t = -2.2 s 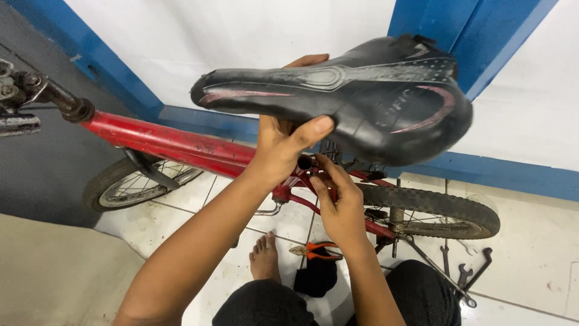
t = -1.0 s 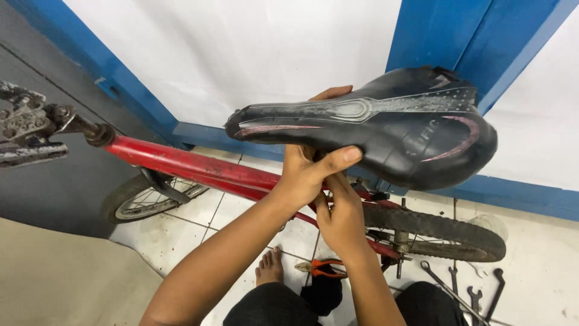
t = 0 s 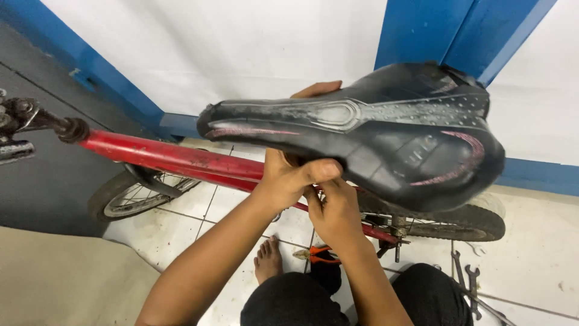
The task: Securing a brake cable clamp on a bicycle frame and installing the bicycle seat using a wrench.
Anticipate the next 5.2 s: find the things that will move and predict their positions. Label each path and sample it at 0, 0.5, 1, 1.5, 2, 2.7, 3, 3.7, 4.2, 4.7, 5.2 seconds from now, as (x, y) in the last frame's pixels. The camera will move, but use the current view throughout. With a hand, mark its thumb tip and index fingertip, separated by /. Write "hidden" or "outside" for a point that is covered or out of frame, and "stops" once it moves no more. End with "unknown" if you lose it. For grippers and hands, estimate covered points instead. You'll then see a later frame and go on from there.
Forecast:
black bicycle saddle with seat post: (362, 134) (355, 134) (355, 131) (357, 122) (358, 127) (359, 119) (372, 129) (363, 131) (357, 131) (365, 139) (373, 138)
left hand: (346, 162)/(338, 112) (336, 174)/(329, 93) (332, 173)/(333, 94) (341, 165)/(324, 126) (333, 154)/(321, 140) (328, 165)/(325, 141) (287, 174)/(273, 119) (241, 127)/(244, 124) (233, 139)/(236, 133) (252, 133)/(251, 137) (261, 103)/(262, 105)
right hand: (307, 189)/(304, 176) (309, 185)/(305, 184) (308, 184)/(304, 182) (312, 183)/(310, 195) (312, 184)/(309, 195) (310, 190)/(307, 170) (315, 184)/(321, 145) (307, 139)/(315, 107) (304, 135)/(308, 113) (322, 142)/(322, 132) (312, 138)/(309, 130)

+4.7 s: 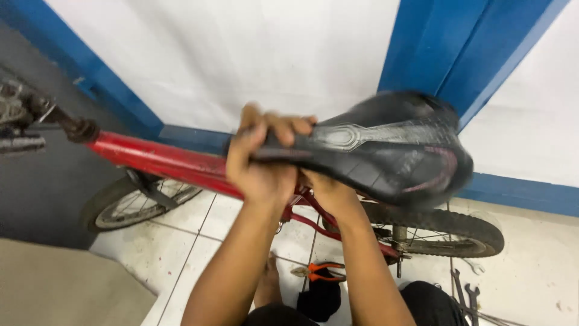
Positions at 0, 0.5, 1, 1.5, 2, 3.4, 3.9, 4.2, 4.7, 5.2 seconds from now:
black bicycle saddle with seat post: (360, 149) (366, 148) (357, 146) (355, 137) (348, 140) (339, 149) stops
left hand: (260, 135)/(258, 139) (269, 111)/(269, 112) (255, 119)/(263, 116) (283, 153)/(299, 140) (307, 172)/(307, 152) (261, 225)/(270, 211) (264, 253)/(263, 229) (261, 260)/(263, 233) (260, 266)/(262, 232) (261, 261)/(263, 232)
right hand: (322, 151)/(323, 141) (312, 145)/(310, 138) (302, 158)/(300, 157) (318, 179)/(321, 159) (309, 180)/(317, 162) (329, 229)/(333, 216) (306, 214)/(324, 192) (319, 215)/(341, 195) (315, 208)/(337, 190) (313, 217)/(325, 198)

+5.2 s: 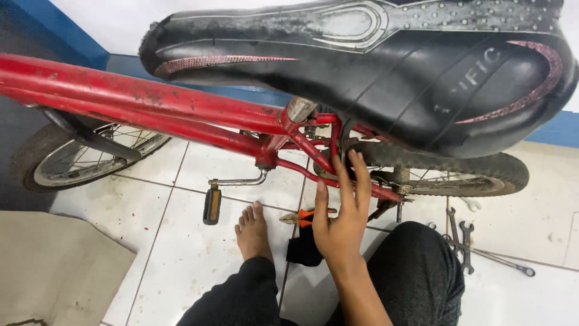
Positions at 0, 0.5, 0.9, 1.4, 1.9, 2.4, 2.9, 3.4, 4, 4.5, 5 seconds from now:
small silver combination wrench: hidden hidden hidden hidden hidden hidden hidden hidden (204, 252) (320, 198) (334, 195)
left hand: (259, 236)/(257, 204) (257, 238)/(254, 202) (249, 237)/(246, 206) (250, 233)/(247, 199) (255, 227)/(253, 200) (255, 224)/(251, 203) (255, 227)/(253, 205) (254, 230)/(253, 203) (250, 240)/(249, 229) (312, 219)/(298, 222) (324, 213)/(323, 214)
right hand: (322, 181)/(337, 154) (321, 147)/(330, 122) (351, 183)/(357, 165) (350, 192)/(373, 169) (365, 181)/(403, 158) (381, 175)/(411, 154) (373, 176)/(397, 150) (375, 176)/(395, 154) (357, 184)/(386, 160) (334, 199)/(332, 181) (339, 190)/(335, 187)

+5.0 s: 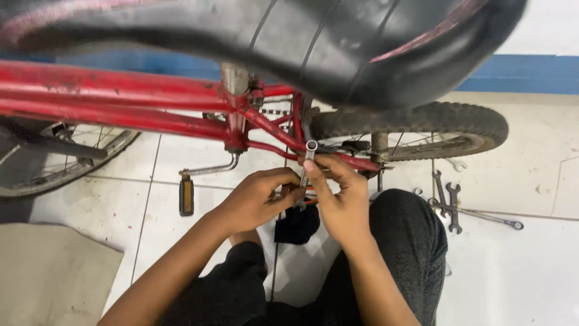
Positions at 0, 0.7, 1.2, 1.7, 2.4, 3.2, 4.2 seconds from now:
small silver combination wrench: (306, 172) (279, 171) (261, 159) (279, 144) (284, 150) (279, 146) (277, 120)
left hand: (297, 192)/(297, 193) (279, 152)/(286, 142) (273, 148)/(284, 141) (282, 152)/(290, 157) (270, 127)/(292, 154) (273, 131)/(290, 149) (262, 144)/(275, 136)
right hand: (308, 165)/(304, 162) (312, 139)/(314, 127) (306, 108)/(300, 99) (309, 107)/(303, 98) stops

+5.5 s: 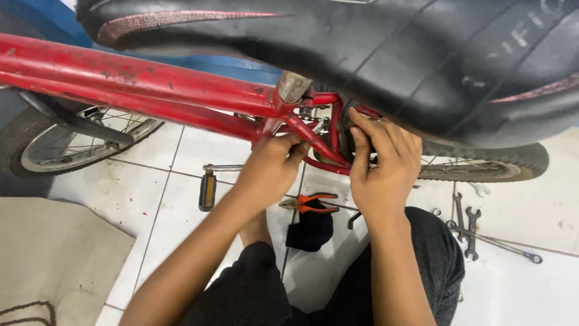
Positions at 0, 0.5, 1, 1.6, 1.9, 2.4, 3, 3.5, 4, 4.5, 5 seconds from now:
small silver combination wrench: (308, 139) (304, 136) (303, 144) (308, 149) (310, 151) (313, 155) hidden hidden (302, 159) (296, 175) (328, 159)
left hand: (308, 150)/(309, 149) (295, 158)/(310, 145) (305, 154)/(311, 154) (341, 172)/(339, 134) (337, 170)/(334, 136) (317, 154)/(319, 151) (300, 143)/(296, 142) (305, 145)/(299, 150) (306, 155)/(314, 156) (314, 155)/(319, 161) (331, 167)/(331, 142)

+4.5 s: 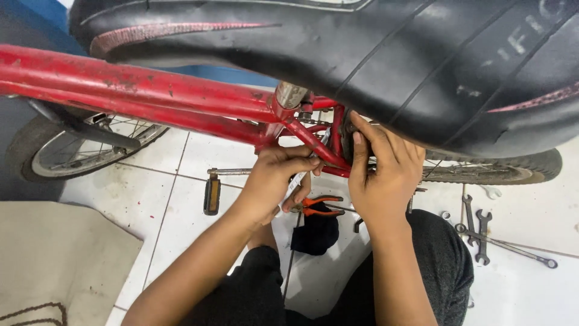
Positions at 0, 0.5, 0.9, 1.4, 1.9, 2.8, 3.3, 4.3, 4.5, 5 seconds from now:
small silver combination wrench: (297, 179) (329, 163) (330, 161) (331, 159) (304, 150) (310, 159) (316, 170) (314, 183) (313, 187) (309, 187)
left hand: (314, 159)/(320, 165) (333, 171)/(332, 145) (343, 172)/(337, 144) (339, 173)/(331, 142) (303, 156)/(309, 156) (311, 156)/(323, 149) (320, 160)/(330, 166) (319, 160)/(323, 179) (318, 161)/(326, 176) (311, 163)/(312, 160)
right hand: (359, 132)/(351, 116) (359, 133)/(352, 118) (356, 135)/(351, 116) (359, 135)/(352, 118) (359, 135)/(353, 118) (362, 134)/(353, 117) (370, 140)/(354, 116) (359, 179)/(399, 168) (364, 178)/(417, 164) (353, 186)/(383, 172)

